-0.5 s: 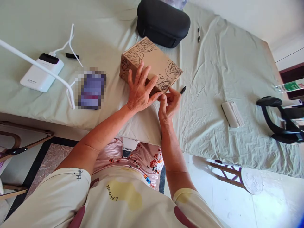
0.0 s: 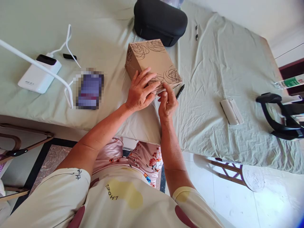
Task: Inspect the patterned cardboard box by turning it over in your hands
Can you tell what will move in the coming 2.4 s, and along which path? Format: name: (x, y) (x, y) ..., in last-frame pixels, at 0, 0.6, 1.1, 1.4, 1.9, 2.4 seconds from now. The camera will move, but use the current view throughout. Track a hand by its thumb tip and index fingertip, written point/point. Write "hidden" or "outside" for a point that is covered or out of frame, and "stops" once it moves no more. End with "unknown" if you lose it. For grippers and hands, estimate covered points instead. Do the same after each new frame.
patterned cardboard box: (153, 66) (155, 64) (157, 57) (164, 64) (159, 61) (155, 60)
left hand: (157, 92)/(159, 84) (157, 86)/(152, 76) (144, 75)/(143, 63) (140, 73)/(141, 74) (138, 72)/(137, 73) unknown
right hand: (164, 93)/(162, 83) (173, 88)/(169, 89) (171, 88)/(171, 83) (158, 93)/(167, 79) (152, 94)/(163, 81) (153, 95)/(159, 83)

